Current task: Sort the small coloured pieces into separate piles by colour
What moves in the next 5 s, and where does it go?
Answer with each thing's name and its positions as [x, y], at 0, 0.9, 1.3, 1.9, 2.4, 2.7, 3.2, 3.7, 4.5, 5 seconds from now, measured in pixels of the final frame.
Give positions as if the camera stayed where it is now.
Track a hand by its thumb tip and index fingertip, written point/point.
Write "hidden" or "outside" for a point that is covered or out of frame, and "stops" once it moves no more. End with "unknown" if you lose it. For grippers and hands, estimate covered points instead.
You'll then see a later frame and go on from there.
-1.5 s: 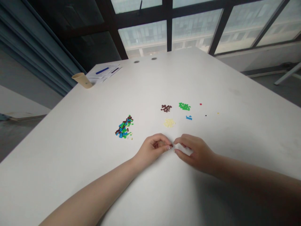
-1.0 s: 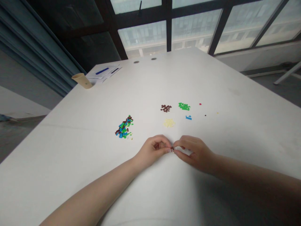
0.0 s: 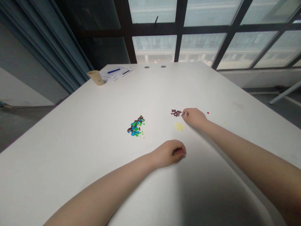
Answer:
small pale yellow piece: [140, 137] [140, 137] [149, 138] [163, 139] [176, 139] [179, 138] [182, 143] [188, 152] [186, 130] [183, 129]
left hand: [183, 155]/[186, 156] [181, 149]/[185, 151] [144, 131]/[146, 133] [145, 129]/[146, 131] [174, 140]/[174, 141] [180, 140]/[177, 140] [182, 144]/[180, 144] [190, 154]/[184, 154] [190, 160]/[190, 160] [187, 158]/[190, 158]
right hand: [184, 115]/[183, 116] [190, 145]/[195, 152] [188, 149]/[195, 155] [189, 150]/[194, 155] [189, 150]/[195, 156] [189, 150]/[194, 155] [191, 147]/[188, 145] [192, 155]/[190, 155] [187, 130]/[187, 132] [189, 131]/[184, 131]

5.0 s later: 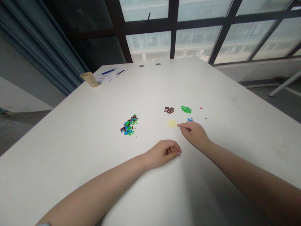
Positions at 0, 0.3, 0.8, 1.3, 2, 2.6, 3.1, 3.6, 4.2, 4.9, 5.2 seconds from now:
small pale yellow piece: [137, 136] [146, 135] [161, 134] [173, 145] [174, 146] [176, 150] [177, 142] [181, 126] hidden hidden hidden
left hand: [179, 154]/[182, 154] [135, 134]/[139, 135] [160, 136]/[162, 136] [175, 149]/[171, 145] [176, 151]/[170, 147] [179, 155]/[172, 151] [178, 147]/[174, 144] [179, 152]/[179, 150] [173, 146]/[177, 146] [136, 123]/[138, 124] [160, 131]/[163, 131]
right hand: [183, 127]/[178, 127] [184, 133]/[180, 134] [182, 138]/[177, 140] [182, 139]/[177, 140] [181, 144]/[177, 143] [180, 152]/[177, 150] [180, 144]/[179, 143] [184, 127]/[185, 127] [184, 129]/[183, 131] [184, 142]/[189, 146] [184, 142]/[188, 146]

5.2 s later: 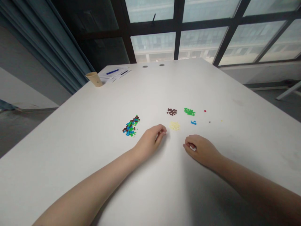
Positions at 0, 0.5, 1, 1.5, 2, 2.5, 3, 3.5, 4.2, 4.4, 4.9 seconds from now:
small green piece: hidden [175, 144] [175, 144] [177, 145] [178, 146] [199, 111] [196, 111] hidden hidden hidden hidden
left hand: [162, 133]/[165, 134] [174, 144]/[176, 144] [174, 145]/[173, 145] [175, 145]/[175, 146] [177, 147]/[176, 147] [178, 157]/[180, 159] [179, 159]/[181, 162] [140, 123]/[140, 122] [154, 126]/[156, 126] [170, 137]/[168, 136] [171, 141]/[170, 137]
right hand: [186, 145]/[191, 150] [186, 145]/[191, 150] [186, 145]/[190, 150] [183, 149]/[180, 147] [181, 147]/[179, 148] [201, 112]/[200, 112] [199, 111]/[196, 110] [177, 160]/[173, 164] [177, 161]/[177, 166] [178, 161]/[181, 168] [178, 162]/[184, 168]

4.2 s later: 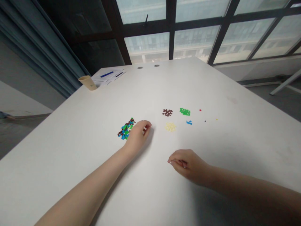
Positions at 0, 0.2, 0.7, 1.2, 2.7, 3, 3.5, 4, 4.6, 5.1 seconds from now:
small pale yellow piece: hidden [166, 139] [167, 142] [168, 142] [177, 128] [179, 126] hidden hidden hidden hidden
small green piece: hidden [138, 123] [138, 123] [138, 123] [138, 123] [138, 123] [147, 126] [156, 129] [171, 146] [172, 147]
left hand: [150, 128]/[152, 128] [166, 139]/[164, 138] [167, 143]/[165, 139] [167, 143]/[166, 139] [182, 163]/[181, 163] [183, 162]/[182, 162] [139, 125]/[142, 122] [152, 132]/[157, 130] [171, 147]/[169, 138] [172, 148]/[171, 140]
right hand: [174, 163]/[173, 168] [174, 163]/[177, 169] [175, 163]/[181, 169] [176, 161]/[176, 167] [178, 127]/[177, 128] [182, 126]/[180, 127] [174, 153]/[175, 157] [176, 152]/[176, 156] [176, 152]/[176, 156] [176, 151]/[174, 149]

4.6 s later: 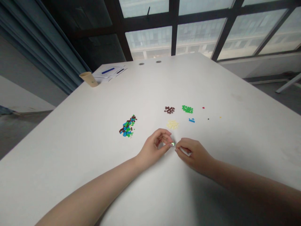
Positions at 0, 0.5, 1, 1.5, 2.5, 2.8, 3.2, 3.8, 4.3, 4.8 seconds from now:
small green piece: [173, 144] [174, 145] [175, 146] [178, 140] [192, 106] hidden hidden hidden hidden hidden
green block piece: hidden hidden hidden hidden hidden hidden hidden [156, 130] [171, 142] [172, 143]
left hand: [173, 145]/[171, 136] [174, 146]/[173, 138] [172, 143]/[171, 136] [170, 148]/[172, 151] [171, 150]/[174, 151] [155, 134]/[160, 133] [134, 123]/[134, 123] [156, 133]/[158, 131] [172, 143]/[170, 141] [173, 146]/[170, 144]
right hand: [178, 150]/[178, 154] [178, 149]/[176, 147] [179, 148]/[176, 146] [182, 142]/[179, 140] [196, 106]/[192, 105] [194, 106]/[190, 102] [175, 154]/[170, 152] [177, 155]/[172, 156] [180, 147]/[175, 146] [180, 147]/[175, 146]

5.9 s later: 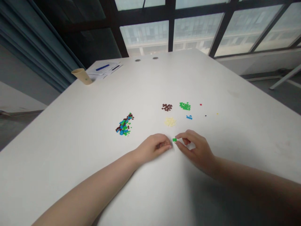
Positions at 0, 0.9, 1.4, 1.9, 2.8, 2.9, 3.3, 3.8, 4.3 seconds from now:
green block piece: [174, 140] [191, 104] hidden hidden hidden hidden hidden hidden hidden
small brown piece: hidden hidden hidden hidden hidden [138, 119] [139, 118] [167, 135] [169, 139]
left hand: [172, 147]/[170, 149] [175, 154]/[175, 154] [159, 132]/[161, 132] [133, 118]/[134, 120] [138, 121]/[142, 119] [134, 120]/[139, 118] [138, 120]/[140, 121] [166, 137]/[166, 136] [167, 140]/[169, 139]
right hand: [178, 142]/[177, 141] [193, 105]/[192, 104] [177, 140]/[185, 147] [174, 151]/[181, 155] stops

